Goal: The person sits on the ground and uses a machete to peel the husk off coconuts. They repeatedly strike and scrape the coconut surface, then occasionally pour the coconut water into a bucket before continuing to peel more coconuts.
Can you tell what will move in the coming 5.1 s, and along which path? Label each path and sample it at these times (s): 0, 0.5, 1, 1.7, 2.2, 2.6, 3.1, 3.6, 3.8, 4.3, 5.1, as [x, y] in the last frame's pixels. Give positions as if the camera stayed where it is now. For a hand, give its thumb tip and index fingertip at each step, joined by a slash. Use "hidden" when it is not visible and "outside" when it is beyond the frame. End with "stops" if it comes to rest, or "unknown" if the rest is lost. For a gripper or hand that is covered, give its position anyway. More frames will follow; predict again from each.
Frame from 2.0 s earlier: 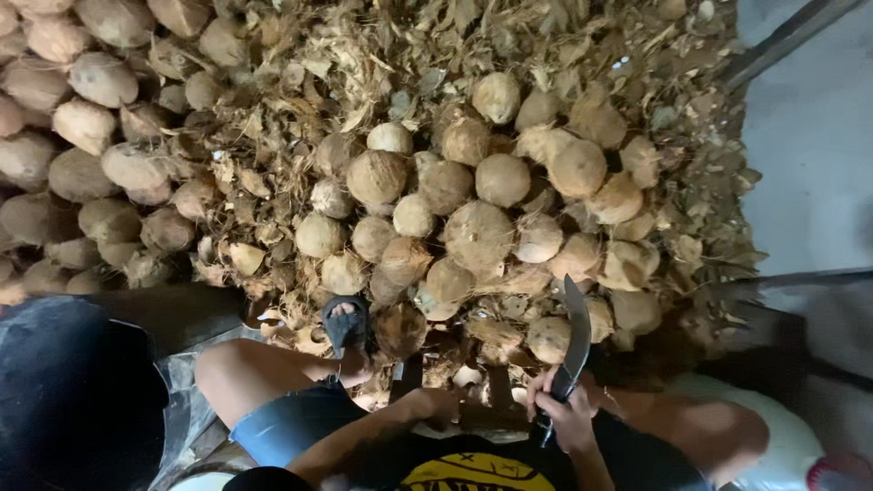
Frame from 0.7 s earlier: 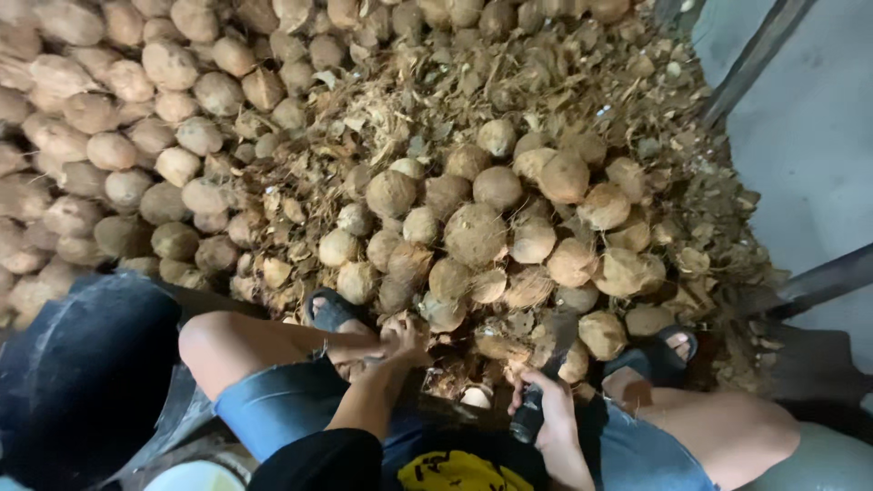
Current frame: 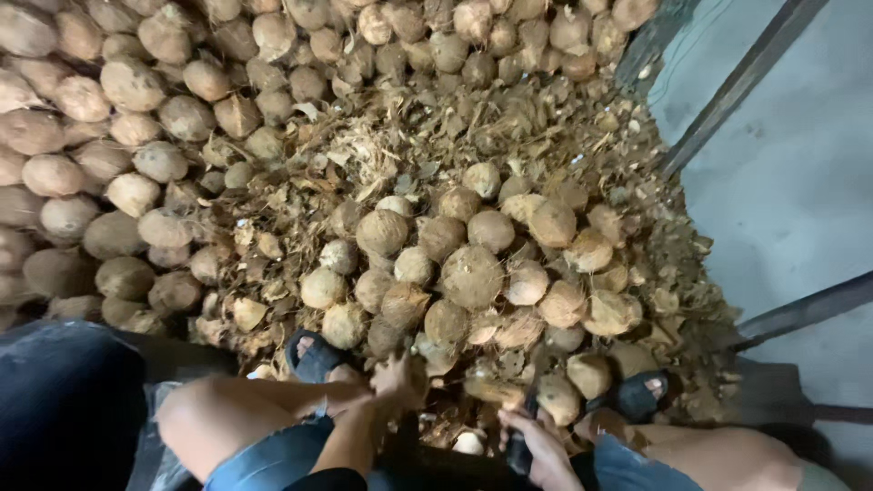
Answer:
machete with black handle: [529, 402] [535, 347] [504, 332] [499, 363] [560, 453] [483, 388] [479, 392] [462, 392] [514, 454] [551, 468] [460, 401]
brown coconut: [400, 372] [443, 327] [448, 337] [429, 353] [421, 339] [427, 346] [428, 353] [428, 357] [427, 351] stops
left hand: [425, 385]/[418, 365] [403, 327]/[432, 306] [414, 319]/[438, 323] [408, 341]/[431, 324] [397, 320]/[421, 319] [404, 326]/[430, 328] [410, 328]/[434, 333] stops
right hand: [500, 418]/[511, 421] [485, 395]/[493, 382] [447, 372]/[481, 357] [467, 406]/[473, 415] [474, 448]/[472, 455] [465, 452]/[481, 443] [468, 452]/[482, 441] [468, 460]/[470, 477] [470, 452]/[480, 467] [483, 454]/[511, 412] [465, 459]/[472, 467]

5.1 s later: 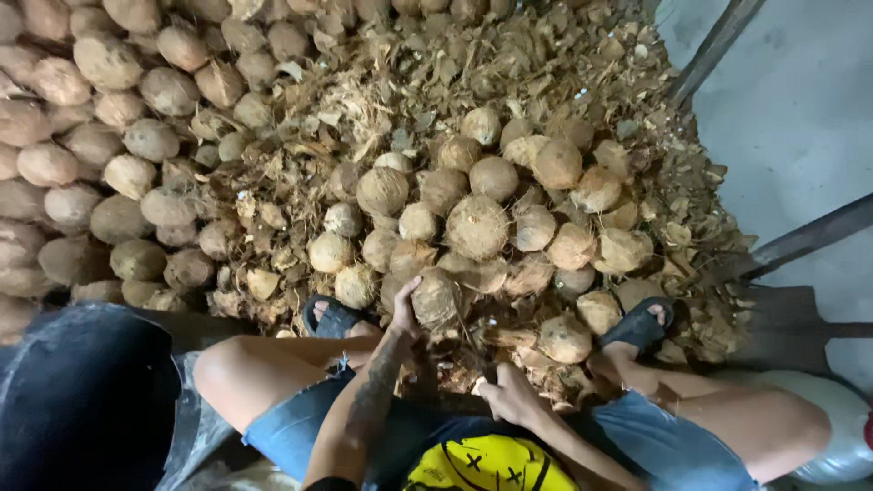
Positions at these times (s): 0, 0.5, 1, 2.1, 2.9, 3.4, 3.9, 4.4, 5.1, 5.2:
machete with black handle: [472, 344] [473, 344] [471, 332] [477, 329] [479, 325] [494, 330] [502, 326] [497, 340] [515, 352] [508, 320]
brown coconut: [436, 299] [439, 306] [432, 293] [431, 284] [439, 292] [439, 288] [434, 298] [428, 280] stops
left hand: [421, 279]/[444, 279] [421, 281]/[443, 281] [416, 276]/[439, 275] [412, 271]/[433, 266] [416, 270]/[441, 271] [416, 272]/[443, 272] [410, 273]/[432, 273] [391, 272]/[416, 262] stops
right hand: [480, 396]/[488, 403] [480, 389]/[487, 403] [480, 383]/[483, 389] [482, 372]/[482, 378] [487, 373]/[484, 372] [501, 382]/[499, 389] [491, 373]/[498, 390] [495, 392]/[500, 390] [504, 382]/[508, 392] [504, 374]/[508, 386]

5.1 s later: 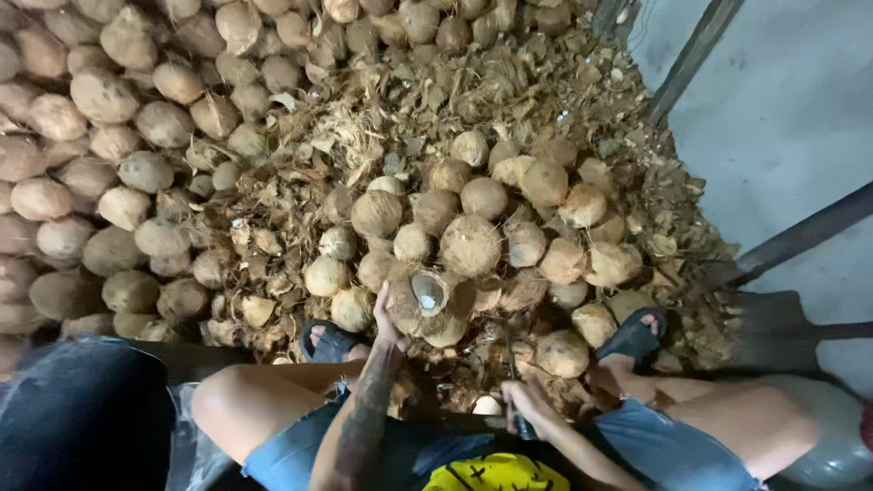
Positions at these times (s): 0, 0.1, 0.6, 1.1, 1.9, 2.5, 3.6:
machete with black handle: [513, 366] [504, 334] [504, 369] [472, 357] [519, 322] [501, 386] [482, 355]
brown coconut: [420, 299] [419, 301] [429, 311] [427, 311] [429, 316] [424, 304] [430, 309]
right hand: [503, 396]/[507, 406] [503, 388]/[507, 400] [497, 399]/[500, 411] [482, 404]/[491, 409] [513, 376]/[521, 387] [491, 397]/[498, 416] [487, 398]/[493, 409]

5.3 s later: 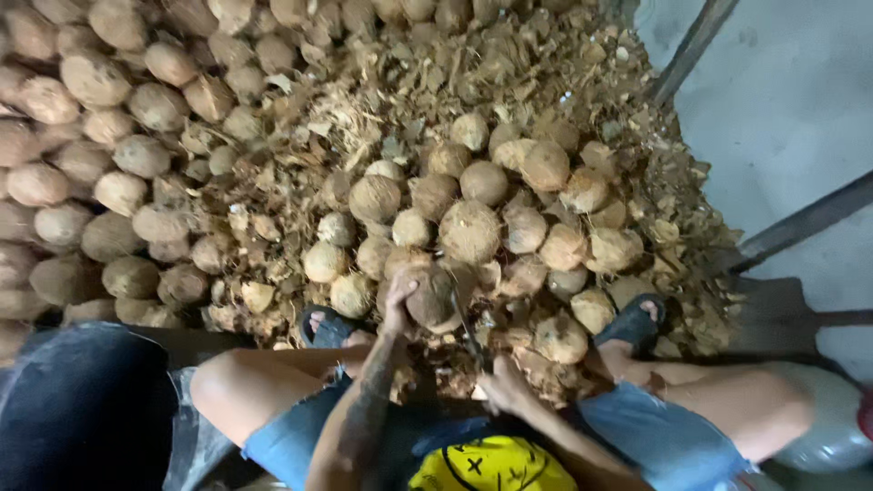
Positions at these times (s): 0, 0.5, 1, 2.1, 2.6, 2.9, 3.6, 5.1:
machete with black handle: [469, 331] [482, 330] [501, 353] [469, 334] [498, 345] [485, 348] [486, 349] [472, 338]
brown coconut: [431, 295] [429, 286] [416, 278] [425, 291] stops
left hand: [418, 288]/[424, 266] [403, 279]/[424, 264] [380, 274]/[400, 259] [394, 271]/[417, 267] [395, 278]/[418, 269] [392, 276]/[413, 264] [413, 283]/[423, 272] [408, 281]/[428, 272]
right hand: [481, 388]/[486, 401] [472, 390]/[485, 401] [495, 383]/[498, 397] [480, 388]/[492, 395] [483, 417]/[489, 425] [487, 385]/[487, 388] [487, 385]/[490, 393] [488, 388]/[501, 395]

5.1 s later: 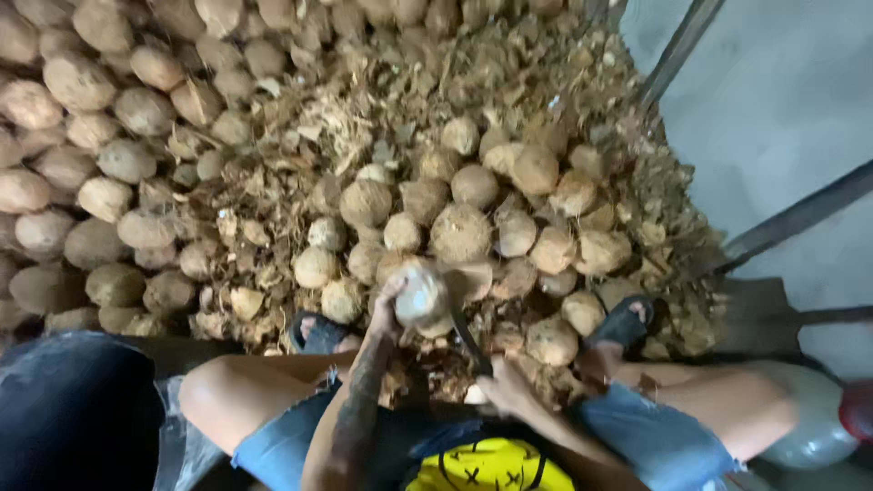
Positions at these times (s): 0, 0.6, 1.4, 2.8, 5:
machete with black handle: [467, 338] [586, 381] [465, 336] [496, 346] [482, 329]
left hand: [403, 281]/[422, 272] [402, 291]/[431, 293] [389, 286]/[414, 279] [378, 283]/[410, 269] [382, 279]/[415, 274]
right hand: [482, 388]/[495, 395] [499, 397]/[511, 365] [481, 384]/[496, 405] [488, 380]/[492, 384] [484, 383]/[493, 397]

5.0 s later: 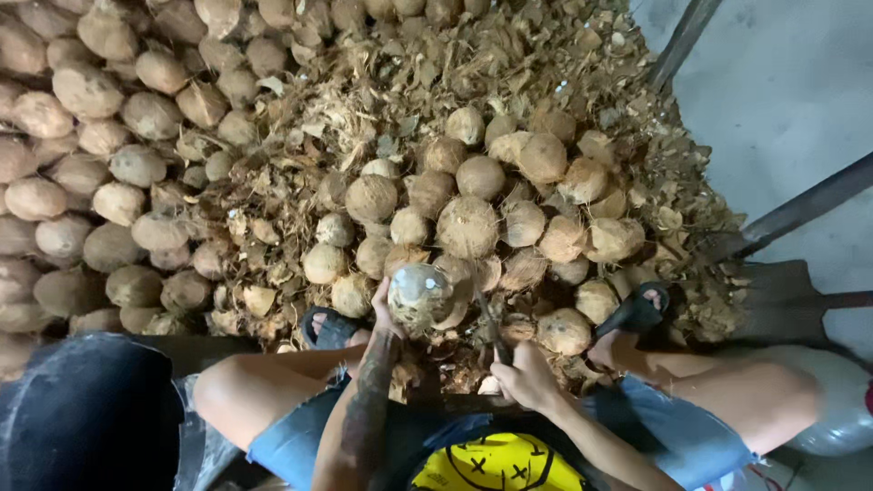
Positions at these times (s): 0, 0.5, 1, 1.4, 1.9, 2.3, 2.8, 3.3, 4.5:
machete with black handle: [491, 325] [468, 340] [471, 329] [490, 305] [468, 319] [468, 321] [513, 331] [468, 337] [478, 345]
brown coconut: [419, 296] [421, 298] [418, 295] [432, 295] [434, 284] [429, 286] [433, 288] [435, 301] [427, 293]
left hand: [388, 277]/[422, 271] [397, 282]/[421, 275] [392, 279]/[416, 273] [405, 279]/[438, 271] [414, 283]/[438, 273] [417, 286]/[427, 269] [417, 280]/[431, 266] [420, 284]/[435, 270] [408, 276]/[435, 276]
right hand: [494, 379]/[503, 393] [483, 394]/[499, 415] [491, 381]/[495, 389] [492, 369]/[501, 379] [489, 387]/[505, 394] [506, 378]/[506, 359] [486, 409]/[491, 420] [484, 388]/[491, 394] [480, 370]/[482, 379]

